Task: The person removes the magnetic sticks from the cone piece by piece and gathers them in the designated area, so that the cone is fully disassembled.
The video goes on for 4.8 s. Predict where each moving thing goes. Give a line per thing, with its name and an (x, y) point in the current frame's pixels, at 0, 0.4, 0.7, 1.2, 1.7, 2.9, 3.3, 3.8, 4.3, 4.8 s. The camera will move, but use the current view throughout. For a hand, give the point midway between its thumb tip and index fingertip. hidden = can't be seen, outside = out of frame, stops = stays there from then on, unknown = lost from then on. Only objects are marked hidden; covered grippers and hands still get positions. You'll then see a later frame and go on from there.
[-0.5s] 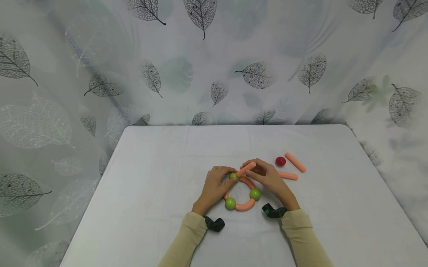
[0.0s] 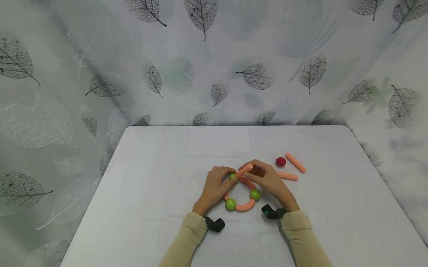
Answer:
short straight orange stick: (244, 171) (243, 172) (244, 169) (242, 172) (253, 162) (264, 157) (267, 156) stops
right hand: (245, 173) (243, 172) (244, 170) (242, 173) (255, 161) (268, 153) (272, 154) (272, 152) (274, 151) (271, 167)

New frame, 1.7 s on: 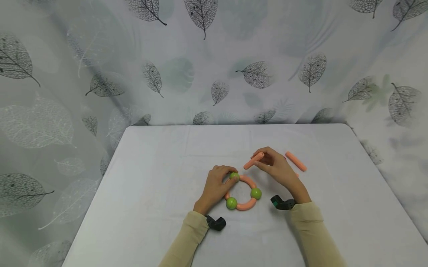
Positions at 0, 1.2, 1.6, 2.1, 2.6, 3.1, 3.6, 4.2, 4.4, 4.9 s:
short straight orange stick: (253, 161) (265, 156) (268, 155) stops
right hand: (256, 160) (269, 152) (273, 152) (273, 151) (274, 150) (272, 166) (257, 178) (245, 178) (244, 179) (243, 180)

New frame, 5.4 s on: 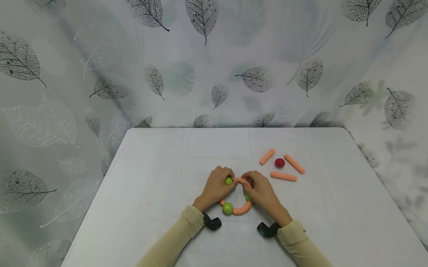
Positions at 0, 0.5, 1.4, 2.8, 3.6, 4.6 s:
curved orange stick: (245, 183) (247, 182) (247, 181) (253, 177) (263, 171) (265, 170)
curved orange stick: (222, 201) (221, 201) (220, 197) (219, 194) stops
left hand: (237, 182) (238, 183) (235, 185) (224, 184) (224, 187) (225, 189)
right hand: (243, 182) (245, 180) (247, 179) (255, 187) (262, 181) (265, 182)

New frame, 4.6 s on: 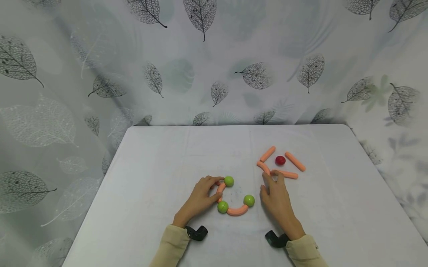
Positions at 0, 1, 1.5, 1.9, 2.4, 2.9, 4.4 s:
green ball: (249, 200) (249, 200) (249, 200) (249, 201) (249, 202) (253, 201) (289, 166)
left hand: (225, 187) (225, 189) (234, 206) (236, 211) stops
right hand: (265, 180) (260, 184) (249, 192) (246, 200) (246, 204) (250, 202) (291, 165)

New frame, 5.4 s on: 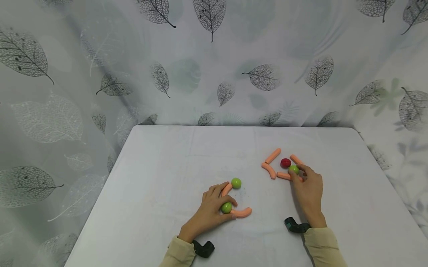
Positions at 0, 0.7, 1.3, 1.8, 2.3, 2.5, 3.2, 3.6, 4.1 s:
curved orange stick: (243, 214) (243, 215) (245, 218) (248, 221) (247, 221) stops
curved orange stick: (226, 190) (228, 190) (234, 191) (239, 192) stops
green ball: (236, 183) (238, 184) (246, 188) (251, 190) (251, 191) (251, 191) (252, 192) (254, 191) (264, 176)
left hand: (238, 212) (238, 213) (241, 213) (246, 211) (243, 192) (244, 190) (245, 194) stops
right hand: (296, 169) (284, 170) (257, 183) (251, 189) (250, 191) (250, 191) (251, 193) (254, 192) (266, 177)

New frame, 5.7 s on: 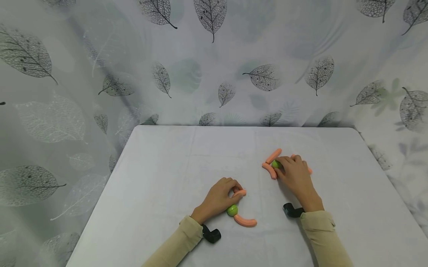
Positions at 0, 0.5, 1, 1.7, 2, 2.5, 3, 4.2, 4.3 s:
curved orange stick: (245, 222) (245, 222) (245, 222) (246, 221) (246, 217) (243, 211) (245, 211) (263, 187) (267, 186)
green ball: (232, 211) (232, 211) (232, 210) (232, 211) (232, 207) (229, 204) stops
left hand: (245, 194) (244, 193) (244, 208) (242, 217) (241, 213) (238, 209) stops
right hand: (278, 166) (279, 167) (270, 181) (255, 198) (252, 204) (246, 209) (244, 212) (265, 188) (269, 186)

